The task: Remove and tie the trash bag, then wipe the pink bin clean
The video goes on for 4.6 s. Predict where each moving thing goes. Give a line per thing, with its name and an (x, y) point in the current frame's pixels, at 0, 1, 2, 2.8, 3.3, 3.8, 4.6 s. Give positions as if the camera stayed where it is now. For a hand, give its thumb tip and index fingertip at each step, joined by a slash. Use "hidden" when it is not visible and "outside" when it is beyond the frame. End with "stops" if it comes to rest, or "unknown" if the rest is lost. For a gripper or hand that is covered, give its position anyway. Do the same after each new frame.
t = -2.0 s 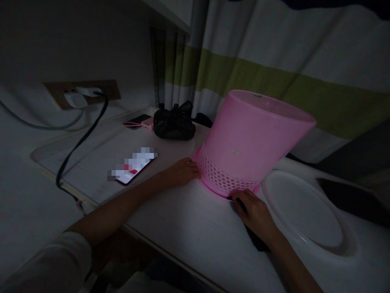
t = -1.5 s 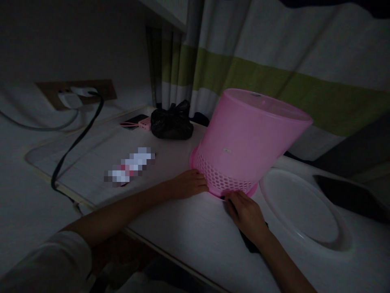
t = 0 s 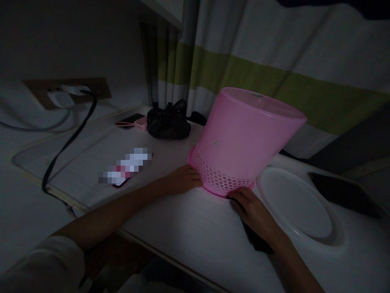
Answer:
black wiping cloth: (250, 234) (261, 232) (252, 236) (259, 236) (246, 241) (251, 236) (248, 240)
left hand: (197, 184)/(200, 185) (196, 184)/(198, 185) (198, 185)/(199, 185) (196, 182)/(197, 182) (203, 194)/(204, 192) (192, 176)/(193, 175) (196, 181)/(200, 183)
right hand: (235, 201)/(227, 196) (245, 199)/(236, 197) (242, 204)/(230, 201) (249, 204)/(236, 201) (234, 207)/(224, 199) (239, 201)/(231, 196) (234, 203)/(228, 198)

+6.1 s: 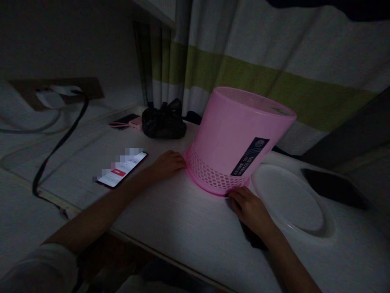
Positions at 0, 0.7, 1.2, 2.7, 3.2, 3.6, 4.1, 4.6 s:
black wiping cloth: (247, 232) (247, 233) (252, 230) (253, 231) (251, 232) (251, 233) (258, 216) (279, 191)
left hand: (182, 167)/(186, 167) (193, 181)/(194, 182) (185, 173)/(190, 171) (193, 185)/(193, 183) (194, 188)/(201, 187) (196, 192)/(201, 193) (194, 192)/(193, 196) (197, 194)/(192, 188)
right hand: (232, 199)/(227, 195) (232, 200)/(224, 197) (240, 197)/(232, 193) (241, 197)/(235, 196) (236, 199)/(229, 196) (238, 201)/(231, 199) (252, 187)/(247, 184) (286, 182)/(291, 172)

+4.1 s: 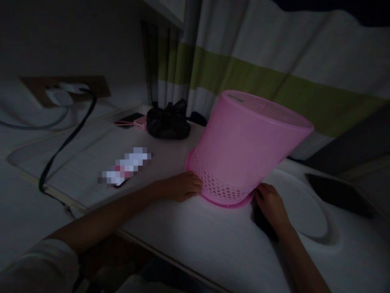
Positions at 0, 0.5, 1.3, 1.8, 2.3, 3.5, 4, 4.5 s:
pink plastic bin: (242, 149) (241, 148) (238, 147) (236, 148) (236, 147) (233, 146) (233, 146) (236, 146)
black wiping cloth: (261, 220) (285, 196) (240, 209) (251, 213) (242, 214) (240, 212) (243, 198) (251, 213)
left hand: (198, 194)/(197, 198) (201, 196)/(196, 189) (200, 194)/(194, 188) (200, 194)/(194, 188) (200, 194)/(194, 188) (196, 182)/(189, 186) (194, 181)/(187, 183) (195, 176)/(191, 177)
right hand: (256, 190)/(251, 187) (293, 187)/(298, 177) (240, 198)/(236, 187) (250, 197)/(250, 184) (238, 204)/(231, 192) (235, 198)/(229, 190) (242, 190)/(237, 181) (227, 203)/(221, 196)

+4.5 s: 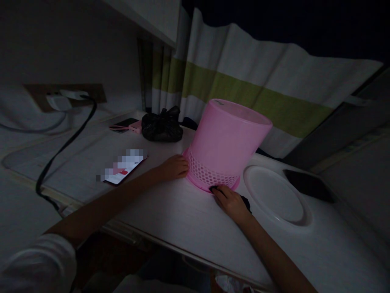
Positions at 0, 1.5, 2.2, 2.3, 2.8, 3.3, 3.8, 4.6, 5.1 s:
black wiping cloth: (238, 200) (237, 209) (241, 210) (239, 209) (240, 206) (244, 204) (247, 210) (240, 192) (239, 192)
left hand: (189, 173)/(186, 174) (195, 184)/(194, 190) (191, 178)/(192, 187) (191, 178)/(192, 187) (188, 175)/(188, 183) (188, 175)/(188, 182) (198, 187)/(198, 187) (208, 194)/(208, 191) (208, 192)/(207, 192)
right hand: (217, 194)/(212, 189) (218, 195)/(212, 190) (221, 196)/(214, 191) (224, 193)/(216, 187) (224, 193)/(218, 188) (221, 196)/(216, 188) (213, 203)/(212, 193) (215, 193)/(214, 193) (214, 196)/(211, 192)

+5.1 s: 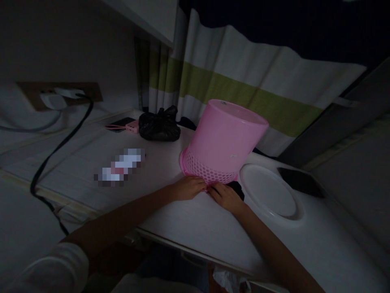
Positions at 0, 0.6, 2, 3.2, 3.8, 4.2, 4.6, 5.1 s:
black wiping cloth: (235, 190) (234, 192) (224, 178) (231, 186) (235, 188) (227, 172) (226, 181) (235, 186)
left hand: (205, 190)/(205, 190) (204, 190)/(205, 189) (202, 187)/(201, 190) (197, 184)/(196, 189) (196, 181)/(192, 183) (198, 182)/(195, 181) (195, 179)/(193, 181) (194, 179)/(192, 181)
right hand: (211, 193)/(208, 190) (216, 193)/(211, 187) (219, 179)/(213, 175) (217, 191)/(213, 189) (212, 194)/(211, 194) (226, 173)/(224, 171) (222, 182)/(219, 181) (218, 193)/(214, 192)

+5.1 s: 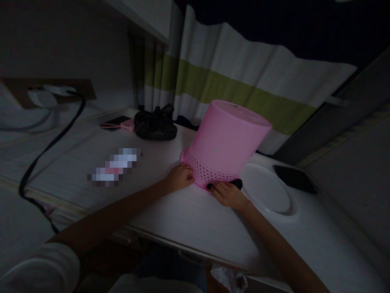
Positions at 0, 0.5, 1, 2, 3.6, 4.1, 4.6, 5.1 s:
black wiping cloth: (232, 184) (226, 181) (230, 175) (237, 192) (234, 190) (228, 182) (228, 176) (235, 192)
left hand: (191, 178)/(188, 180) (189, 175)/(186, 178) (189, 174)/(184, 176) (187, 173)/(183, 175) (184, 157)/(187, 158) (184, 154)/(187, 155) unknown
right hand: (214, 191)/(211, 190) (225, 180)/(222, 179) (230, 174)/(228, 171) (219, 195)/(215, 192) (214, 192)/(211, 190) (224, 185)/(220, 182) (227, 178)/(225, 176) (216, 198)/(212, 196)

